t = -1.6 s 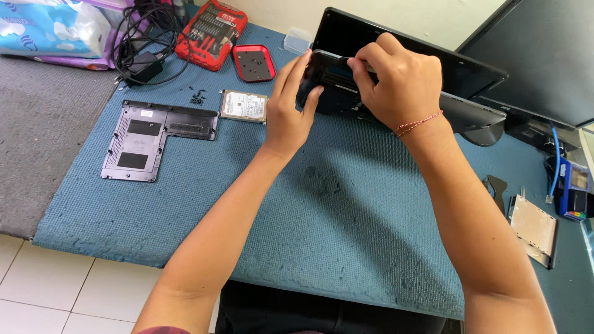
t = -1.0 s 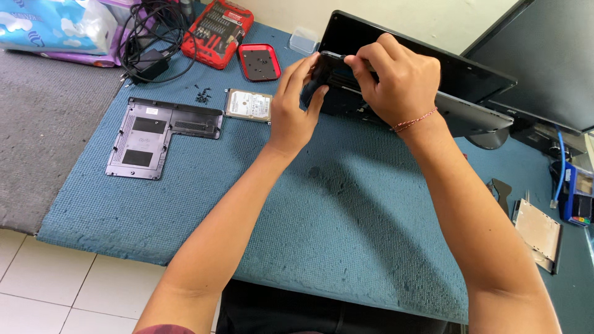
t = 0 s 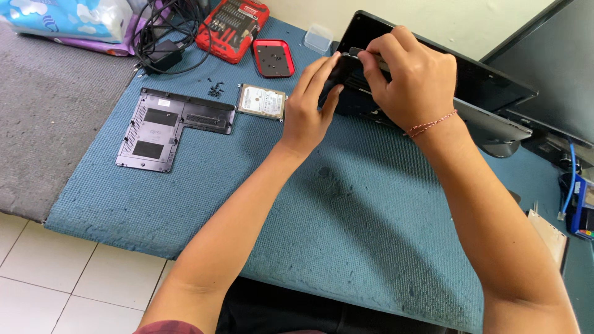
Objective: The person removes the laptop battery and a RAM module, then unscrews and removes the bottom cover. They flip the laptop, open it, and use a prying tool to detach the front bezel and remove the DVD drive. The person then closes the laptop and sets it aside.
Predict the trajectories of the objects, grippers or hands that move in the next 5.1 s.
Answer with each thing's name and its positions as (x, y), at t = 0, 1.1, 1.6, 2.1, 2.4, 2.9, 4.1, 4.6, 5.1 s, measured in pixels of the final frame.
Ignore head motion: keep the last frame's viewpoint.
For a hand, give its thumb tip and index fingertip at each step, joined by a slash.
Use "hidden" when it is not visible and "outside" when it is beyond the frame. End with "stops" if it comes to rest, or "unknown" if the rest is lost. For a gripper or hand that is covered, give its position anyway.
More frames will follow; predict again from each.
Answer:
black Samsung laptop: (445, 93) (420, 101) (418, 102) (421, 92) (426, 89) (431, 92) stops
metal pry tool with yellow handle: (360, 53) hidden hidden (434, 41) (469, 82) (468, 92) (461, 94) (457, 101) (457, 102)
left hand: (338, 84)/(338, 57) (346, 86)/(337, 62) (345, 89)/(336, 64) (340, 88)/(336, 63) (342, 87)/(338, 63) (350, 85)/(341, 68) (348, 87)/(342, 72) (346, 87)/(336, 78) (347, 87)/(335, 78)
right hand: (365, 49)/(375, 53) (345, 50)/(360, 62) (347, 47)/(363, 62) (418, 53)/(432, 50) (445, 96)/(456, 84) (455, 93)/(460, 91) (450, 96)/(466, 101) (451, 97)/(467, 109) (450, 100)/(462, 109)

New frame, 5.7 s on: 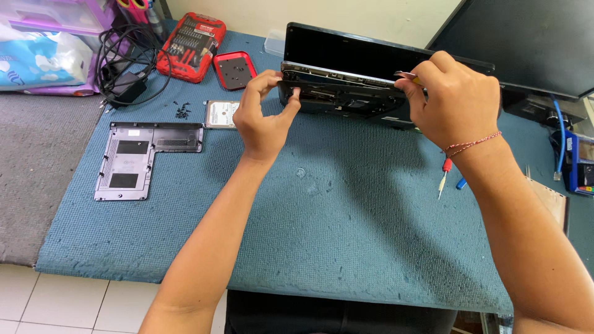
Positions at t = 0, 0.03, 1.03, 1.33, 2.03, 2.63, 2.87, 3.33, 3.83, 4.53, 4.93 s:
black Samsung laptop: (379, 80) (379, 80) (380, 77) (377, 84) (372, 62) (376, 75) (355, 140) (347, 175) stops
metal pry tool with yellow handle: (410, 77) (410, 76) (415, 71) (405, 90) (452, 102) (485, 110) (452, 145) (437, 162) (427, 167) (431, 169) (437, 169)
left hand: (293, 89)/(276, 82) (294, 88)/(276, 81) (302, 87)/(276, 65) (301, 86)/(284, 57) (310, 33)/(293, 21) (291, 19)/(267, 22) (285, 75)/(265, 80) (287, 124)/(270, 110) (294, 137)/(277, 112) (283, 129)/(269, 108) (276, 122)/(268, 111)
right hand: (402, 78)/(419, 83) (402, 78)/(419, 82) (403, 76)/(416, 81) (386, 99)/(398, 87) (461, 86)/(442, 101) (479, 90)/(466, 117) (438, 136)/(443, 163) (422, 160)/(428, 182) (420, 165)/(418, 171) (415, 163)/(418, 157) (417, 162)/(417, 162)

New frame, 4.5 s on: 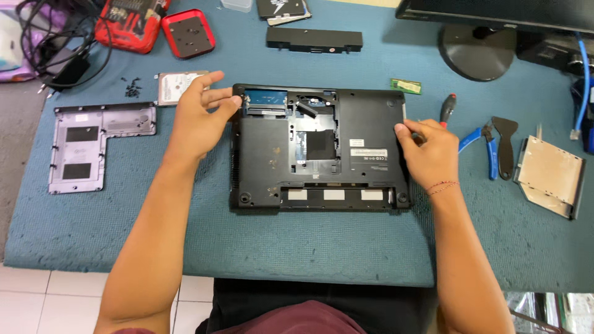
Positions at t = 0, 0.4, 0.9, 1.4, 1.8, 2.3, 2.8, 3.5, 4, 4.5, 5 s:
metal pry tool with yellow handle: (417, 135) (422, 136) (421, 133) hidden hidden hidden hidden hidden (414, 131) (433, 130) (448, 124)
left hand: (236, 101)/(220, 76) (227, 93)/(221, 80) (228, 92)/(217, 84) (230, 94)/(218, 88) (231, 93)/(219, 87) (231, 91)/(219, 88) (230, 91)/(218, 88) (231, 92)/(218, 88) (232, 92)/(218, 87) (232, 96)/(212, 88) (244, 100)/(218, 87)
right hand: (399, 129)/(402, 121) (399, 128)/(400, 127) (397, 129)/(400, 128) (396, 128)/(399, 128) (394, 129)/(398, 128) (395, 129)/(398, 127) (394, 129)/(398, 127) (394, 129)/(398, 127) (400, 126)/(401, 120) (410, 131)/(406, 119) (423, 118)/(418, 114)

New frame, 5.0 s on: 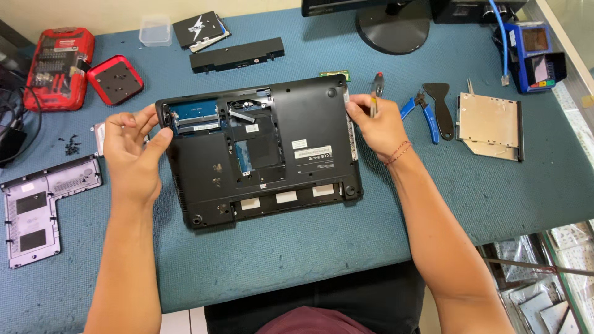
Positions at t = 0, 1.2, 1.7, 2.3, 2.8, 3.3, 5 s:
black Samsung laptop: (262, 150) (257, 116) (269, 131) (240, 159) (242, 151) (213, 147) (230, 133)
metal pry tool with yellow handle: (373, 104) (431, 111) (408, 123) (380, 138) (399, 132) (268, 142) outside
left hand: (166, 133)/(134, 128) (93, 138)/(82, 130) (118, 173)/(95, 132) (119, 214)/(94, 145) (134, 185)/(113, 150) (168, 176)/(119, 147) (187, 244)/(135, 190)
right hand: (349, 105)/(345, 102) (400, 98)/(396, 80) (381, 90)/(381, 109) (356, 129)/(348, 110) (376, 110)/(356, 105) (249, 112)/(242, 123) outside

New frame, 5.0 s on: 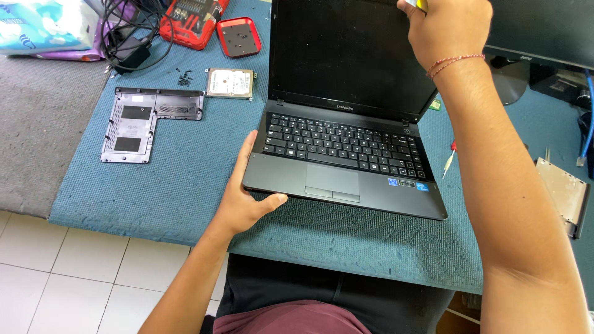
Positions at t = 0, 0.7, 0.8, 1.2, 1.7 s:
black Samsung laptop: (345, 116) (347, 113) (349, 113) (357, 111) (353, 109)
metal pry tool with yellow handle: (419, 5) (393, 188) (404, 201) (449, 200) (406, 1)
left hand: (283, 195)/(252, 133) (286, 190)/(242, 126) (287, 188)/(250, 124) (290, 169)/(270, 114) (288, 172)/(281, 129)
right hand: outside (366, 208)/(366, 180) (375, 213)/(380, 189) (410, 196)/(424, 184) (418, 11)/(425, 14)

